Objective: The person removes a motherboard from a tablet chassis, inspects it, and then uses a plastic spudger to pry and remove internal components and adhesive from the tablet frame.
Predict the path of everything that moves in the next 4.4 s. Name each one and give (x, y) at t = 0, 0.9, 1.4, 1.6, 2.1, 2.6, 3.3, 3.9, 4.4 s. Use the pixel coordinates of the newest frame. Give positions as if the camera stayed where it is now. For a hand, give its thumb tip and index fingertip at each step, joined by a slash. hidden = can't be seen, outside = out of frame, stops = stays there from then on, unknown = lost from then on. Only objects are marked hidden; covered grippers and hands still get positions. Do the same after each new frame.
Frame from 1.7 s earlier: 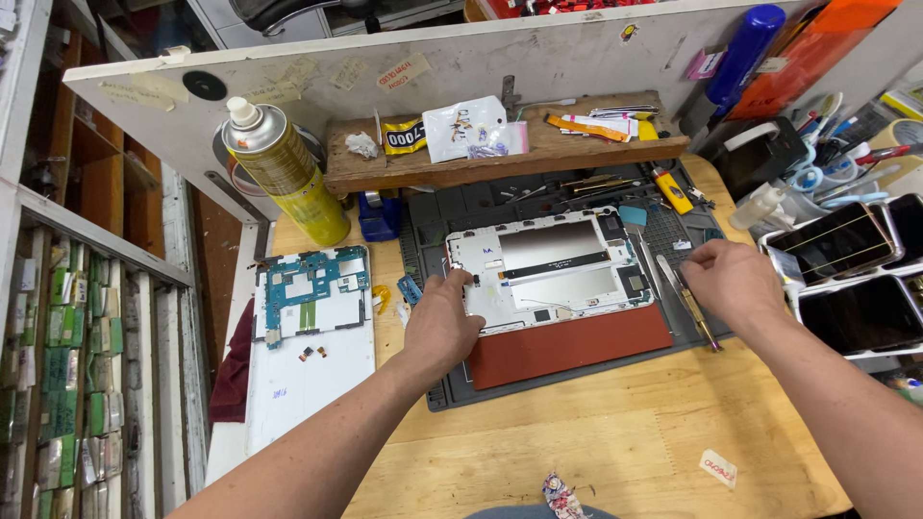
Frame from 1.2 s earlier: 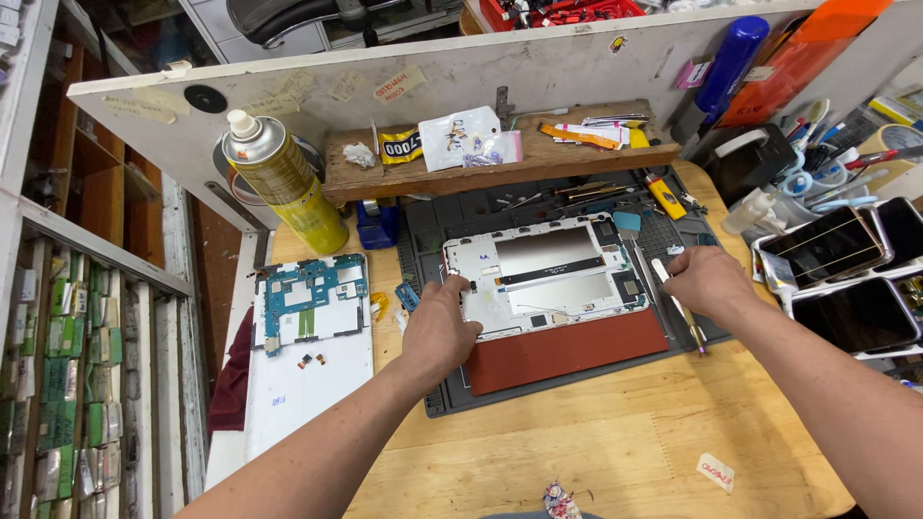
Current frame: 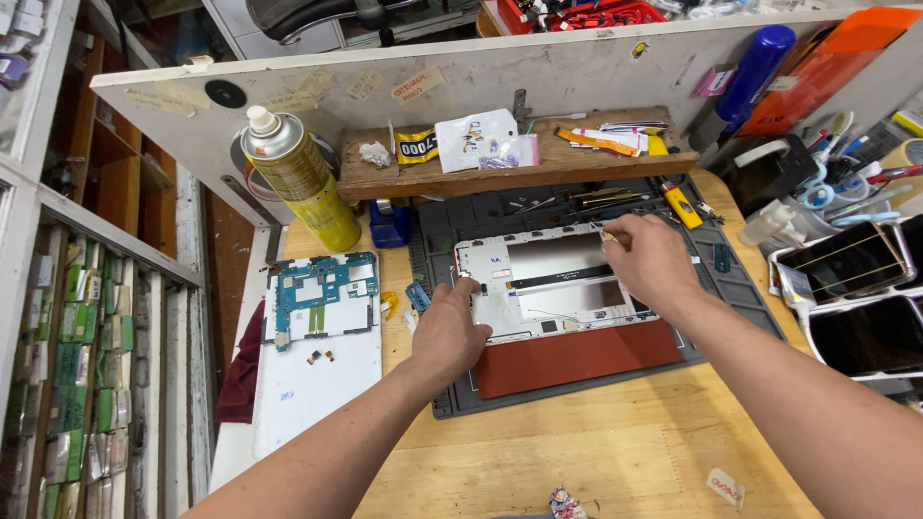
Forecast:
gold-handled precision tool: (607, 236) (552, 246) (541, 241) (523, 245) (504, 243) (492, 249) (707, 272) (707, 282) (706, 291)
flat silver pry tool: (672, 288) (672, 288) (672, 288) (672, 288) (672, 288) (672, 288) (672, 288) (672, 288) (642, 311)
left hand: (483, 334)/(472, 288) (483, 335)/(471, 289) (483, 334)/(472, 289) (484, 333)/(472, 289) (483, 333)/(472, 287) (483, 332)/(471, 287) (482, 333)/(469, 288) (494, 300)/(477, 271) (582, 265)/(592, 269)
right hand: (610, 246)/(611, 231) (556, 254)/(555, 245) (543, 249)/(546, 242) (528, 252)/(529, 245) (507, 251)/(509, 244) (494, 256)/(497, 248) (703, 276)/(714, 264) (673, 267)/(670, 237) (631, 300)/(606, 278)

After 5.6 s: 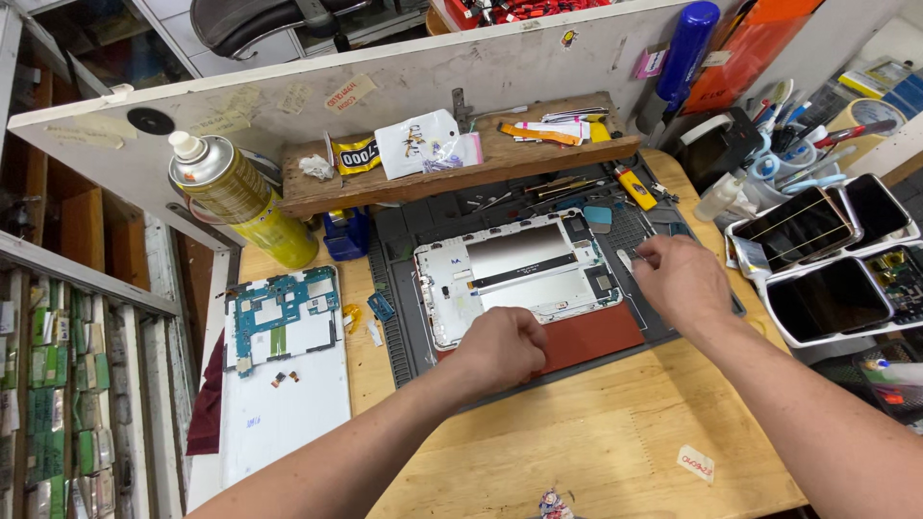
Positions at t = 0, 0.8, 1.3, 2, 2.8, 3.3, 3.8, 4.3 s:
long thin metal strip: (646, 226) (646, 226) (646, 226) (661, 223) (651, 211) (618, 208) (616, 196) (598, 186)
left hand: (534, 355)/(539, 349) (525, 221)/(525, 221) (536, 251)/(535, 257) (543, 273)/(543, 280) (554, 230)/(550, 238) (545, 222)/(542, 210) stops
right hand: (640, 264)/(643, 251) (629, 291)/(637, 269) (651, 264)/(655, 258) (676, 238)/(679, 238) (596, 205)/(590, 209) (581, 207)/(578, 209) (577, 204)/(574, 209) (574, 203)/(571, 203)

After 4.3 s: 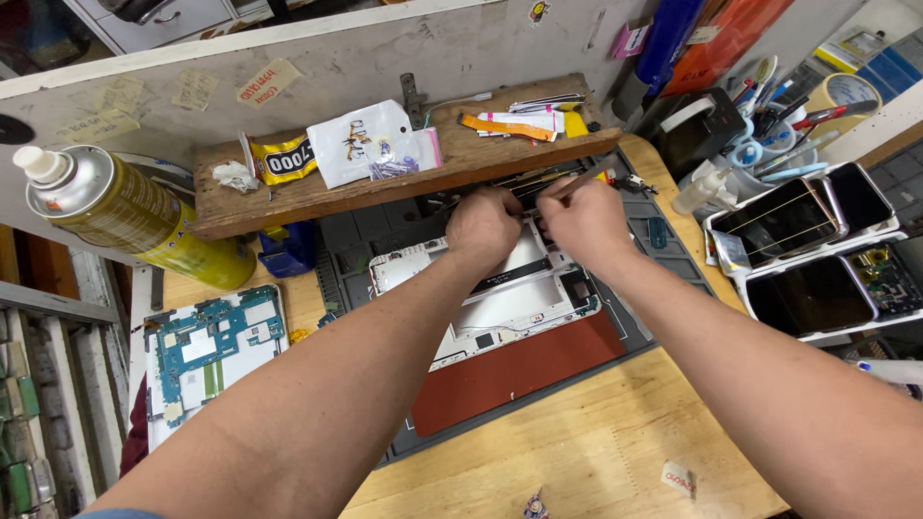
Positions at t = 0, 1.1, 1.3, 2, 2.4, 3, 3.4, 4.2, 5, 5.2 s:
flat silver pry tool: (619, 294) (619, 294) (619, 294) (619, 294) (619, 294) (619, 279) (592, 197) (566, 206) (592, 200) (588, 202)
long thin metal strip: (574, 185) (608, 185) (594, 168) (643, 170) (639, 212) stops
right hand: (548, 203)/(544, 202) (554, 195)/(547, 197) (550, 199)/(547, 202) (588, 194)/(584, 206) (623, 278)/(624, 258) (611, 280)/(624, 284) (577, 190)/(594, 185) (549, 205)/(551, 205) (563, 202)/(573, 195) (560, 205)/(567, 202)

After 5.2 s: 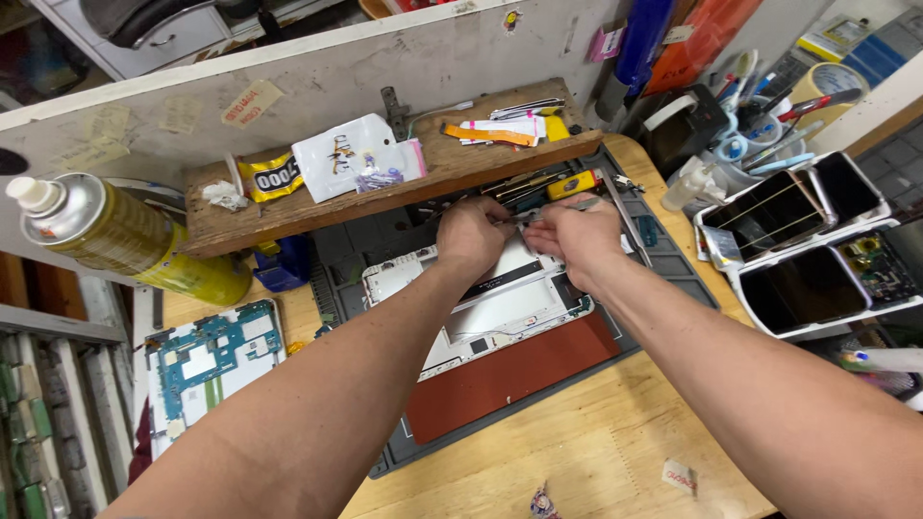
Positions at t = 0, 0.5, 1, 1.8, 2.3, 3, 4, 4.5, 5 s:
flat silver pry tool: (568, 206) (564, 207) (558, 201) (570, 206) (538, 214) (539, 217) (524, 302) (494, 322) (497, 324)
left hand: (511, 228)/(504, 217) (507, 233)/(503, 215) (506, 232)/(502, 217) (508, 229)/(502, 214) (513, 228)/(509, 217) (500, 210)/(499, 211) (465, 294)/(468, 273) (469, 318)/(484, 305) (472, 322)/(481, 314)
right hand: (548, 208)/(554, 204) (555, 200)/(556, 201) (541, 201)/(545, 198) (554, 206)/(560, 202) (563, 208)/(556, 210) (568, 211)/(563, 213) (532, 254)/(523, 258) (520, 254)/(518, 259) (518, 268)/(519, 275)

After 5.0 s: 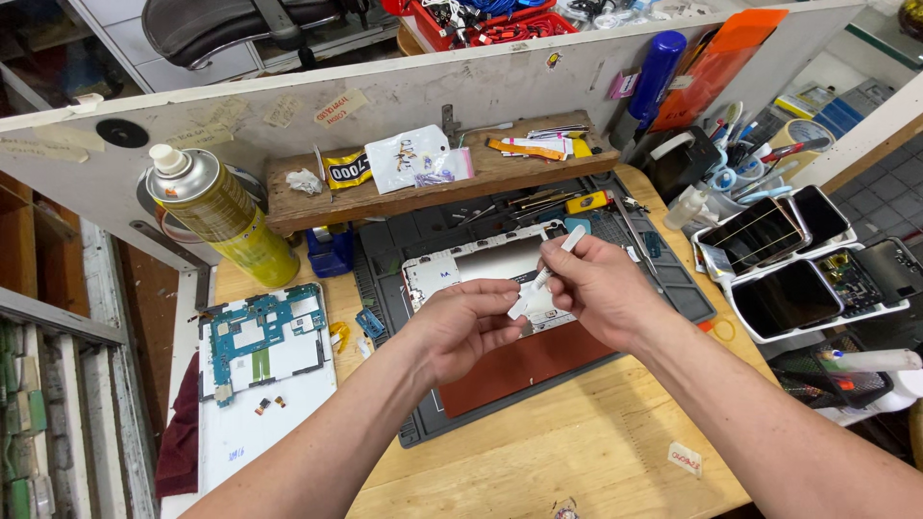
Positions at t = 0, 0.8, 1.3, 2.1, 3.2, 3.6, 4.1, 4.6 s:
gold-handled precision tool: hidden (636, 269) (636, 269) (610, 233) (580, 253) (590, 256) (645, 272) hidden
flat silver pry tool: (548, 270) (562, 275) (632, 311) (663, 300) (663, 300) (663, 300) (663, 300) (634, 280)
left hand: (509, 292)/(514, 288) (529, 295)/(529, 303) (527, 283)/(530, 286) (538, 253)/(537, 245) (538, 263)/(536, 257) (565, 285)/(564, 282) (581, 272)/(583, 268) (467, 273)/(465, 270)
right hand: (549, 248)/(549, 255) (561, 260)/(548, 257) (607, 286)/(622, 273) (613, 235)/(605, 236) (585, 245)/(574, 245) (586, 250)/(584, 254) (644, 290)/(658, 277) (626, 300)/(621, 279)

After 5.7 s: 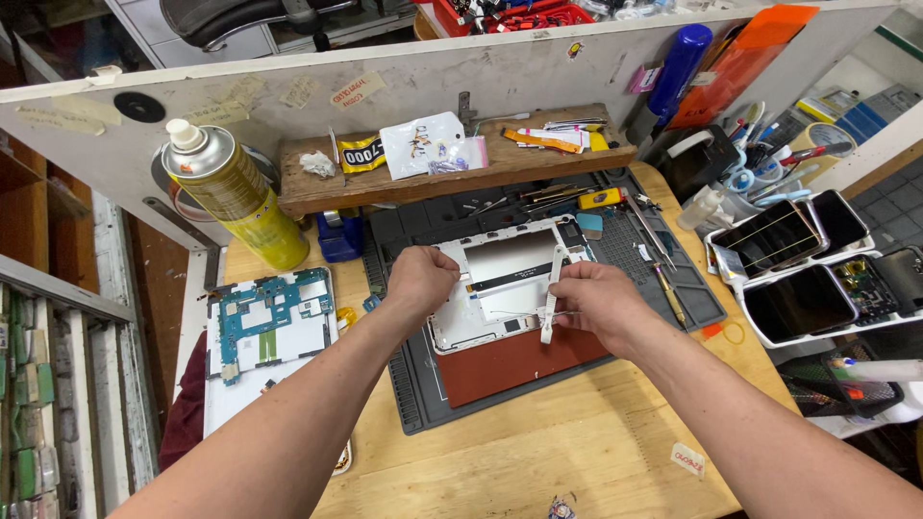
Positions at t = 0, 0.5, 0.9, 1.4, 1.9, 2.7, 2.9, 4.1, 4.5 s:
flat silver pry tool: (551, 294) (549, 279) (592, 227) (572, 188) (568, 182) (564, 195) (575, 191) (563, 189) (560, 188)
left hand: (453, 276)/(454, 275) (455, 283)/(456, 269) (460, 276)/(458, 261) (509, 232)/(507, 221) stops
right hand: (553, 287)/(553, 283) (547, 277)/(546, 277) (579, 236)/(581, 229) (564, 200)/(561, 195) (554, 204)/(550, 202) (547, 212)/(547, 216) (553, 212)/(555, 210) (549, 206)/(549, 211) (546, 208)/(546, 213)

